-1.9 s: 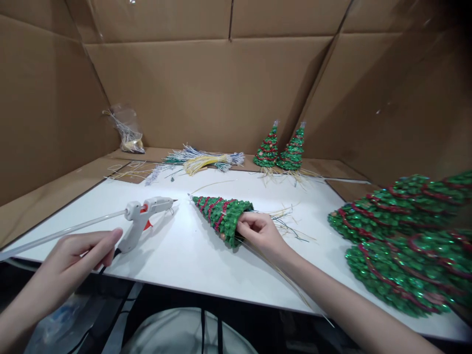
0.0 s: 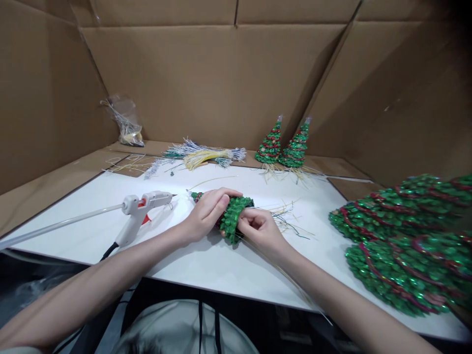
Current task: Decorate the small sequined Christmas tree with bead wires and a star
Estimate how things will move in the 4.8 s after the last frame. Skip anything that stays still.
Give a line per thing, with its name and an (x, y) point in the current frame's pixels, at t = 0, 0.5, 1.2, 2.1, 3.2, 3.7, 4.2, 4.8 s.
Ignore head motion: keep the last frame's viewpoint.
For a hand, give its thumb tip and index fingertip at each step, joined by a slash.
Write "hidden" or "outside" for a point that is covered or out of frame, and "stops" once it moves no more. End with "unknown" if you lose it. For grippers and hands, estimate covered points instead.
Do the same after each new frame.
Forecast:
left hand: (230, 196)/(243, 197) (229, 197)/(243, 197) (230, 202)/(244, 198) (231, 204)/(245, 197) (232, 206)/(245, 198) (228, 201)/(244, 193) (212, 220)/(224, 209) (210, 225)/(220, 211)
right hand: (234, 220)/(249, 231) (235, 223)/(245, 231) (231, 218)/(239, 229) (234, 217)/(237, 228) (232, 221)/(240, 228) (234, 219)/(229, 221) (236, 218)/(231, 220) (238, 218)/(241, 227)

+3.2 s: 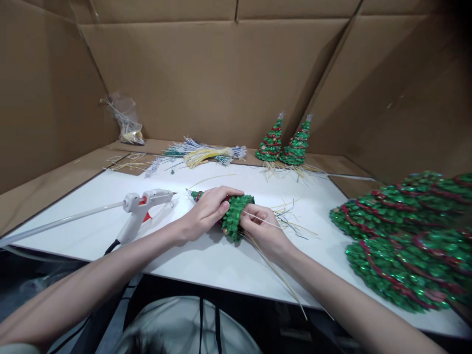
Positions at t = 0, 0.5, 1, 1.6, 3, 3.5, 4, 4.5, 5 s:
left hand: (232, 203)/(246, 196) (228, 198)/(244, 191) (212, 218)/(225, 207) (210, 222)/(220, 209) (209, 220)/(218, 208) (210, 222)/(218, 209) (208, 220)/(216, 206) stops
right hand: (233, 218)/(240, 225) (234, 217)/(230, 219) (237, 215)/(232, 217) (239, 215)/(241, 224) (238, 215)/(239, 224) (238, 215)/(237, 221) (237, 216)/(234, 220) (237, 215)/(236, 221) (237, 214)/(241, 223)

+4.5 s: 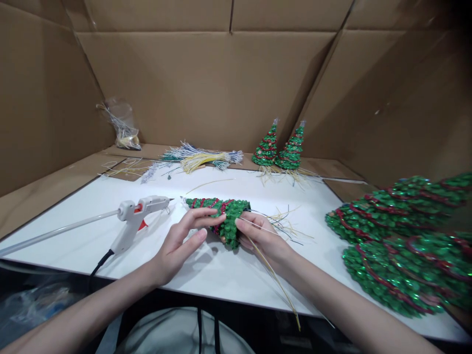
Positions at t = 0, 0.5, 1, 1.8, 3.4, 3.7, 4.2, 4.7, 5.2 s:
left hand: (207, 229)/(215, 213) (207, 228)/(216, 211) (204, 228)/(213, 210) (209, 237)/(221, 212) (212, 181)/(210, 176) unknown
right hand: (235, 222)/(234, 228) (234, 221)/(238, 229) (234, 221)/(240, 231) (236, 220)/(248, 230) (297, 236)/(271, 257) (246, 203)/(250, 226) (243, 204)/(267, 224) (244, 198)/(268, 213) (247, 214)/(262, 222)

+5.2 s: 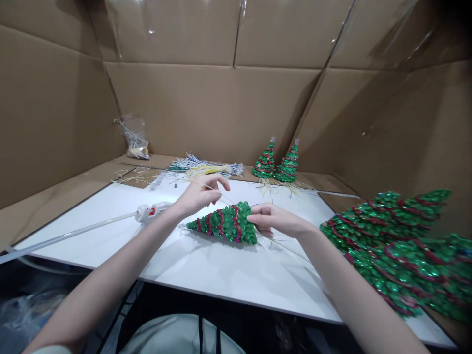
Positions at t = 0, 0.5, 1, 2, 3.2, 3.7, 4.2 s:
small sequined Christmas tree: (227, 223) (231, 230) (232, 230) (229, 229) (228, 235) (232, 234) (234, 235)
yellow and white bead wire: (212, 190) (195, 199) (194, 200) (195, 201) (182, 206) (181, 219) (190, 241)
left hand: (217, 196)/(227, 192) (224, 220)/(230, 218) (232, 224)/(234, 223) (233, 212)/(234, 212) (232, 216)/(234, 215) (230, 221)/(237, 218) (228, 224)/(237, 225)
right hand: (247, 219)/(260, 227) (252, 244)/(268, 239) (261, 225)/(258, 231) (251, 210)/(261, 233) (249, 234)/(247, 240) (248, 249)/(242, 244) (242, 252)/(240, 245)

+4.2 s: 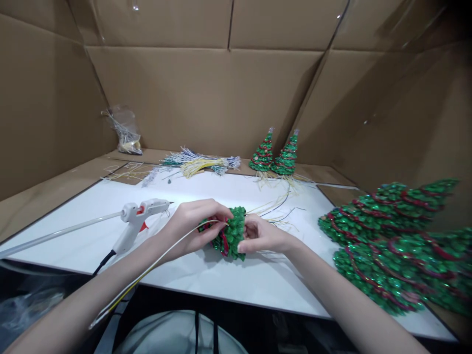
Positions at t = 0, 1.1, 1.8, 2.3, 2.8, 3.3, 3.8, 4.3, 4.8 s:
yellow and white bead wire: (159, 259) (163, 276) (149, 271) (157, 256) (162, 264) (161, 258) (166, 233) (178, 231) (181, 224)
left hand: (222, 223)/(231, 224) (222, 223)/(232, 225) (220, 225)/(226, 227) (218, 222)/(222, 219) (217, 220)/(221, 220) (224, 228)/(224, 222) (216, 220)/(220, 219) (221, 225)/(223, 220) (216, 221)/(219, 217)
right hand: (237, 251)/(235, 243) (233, 256)/(242, 242) (228, 260)/(242, 242) (228, 259)/(236, 239) (227, 258)/(235, 239) (228, 257)/(235, 239) (228, 256)/(249, 243) stops

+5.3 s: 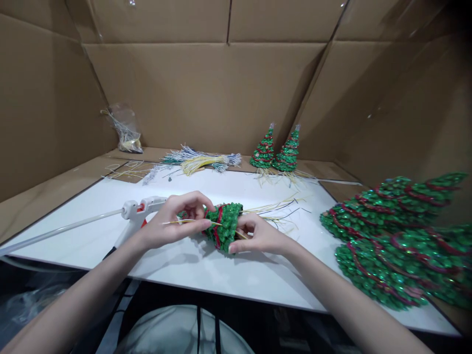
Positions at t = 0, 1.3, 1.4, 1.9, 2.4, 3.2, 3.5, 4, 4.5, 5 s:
yellow and white bead wire: (192, 221) (207, 222) (207, 222) (210, 221) (210, 221) (218, 224) (220, 224) (220, 225) (217, 223) (216, 223)
left hand: (211, 221)/(212, 215) (195, 225)/(199, 222) (197, 225)/(199, 222) (201, 221)/(199, 227) (198, 221)/(199, 225) (207, 221)/(206, 231) (208, 220)/(209, 232) (208, 222)/(209, 232) stops
right hand: (227, 253)/(250, 238) (228, 252)/(251, 237) (228, 253)/(252, 237) (234, 241)/(248, 238) (233, 233)/(242, 241) (230, 235)/(240, 242) (232, 233)/(246, 238) (237, 231)/(245, 241) (228, 238)/(240, 240) (229, 236)/(240, 239)

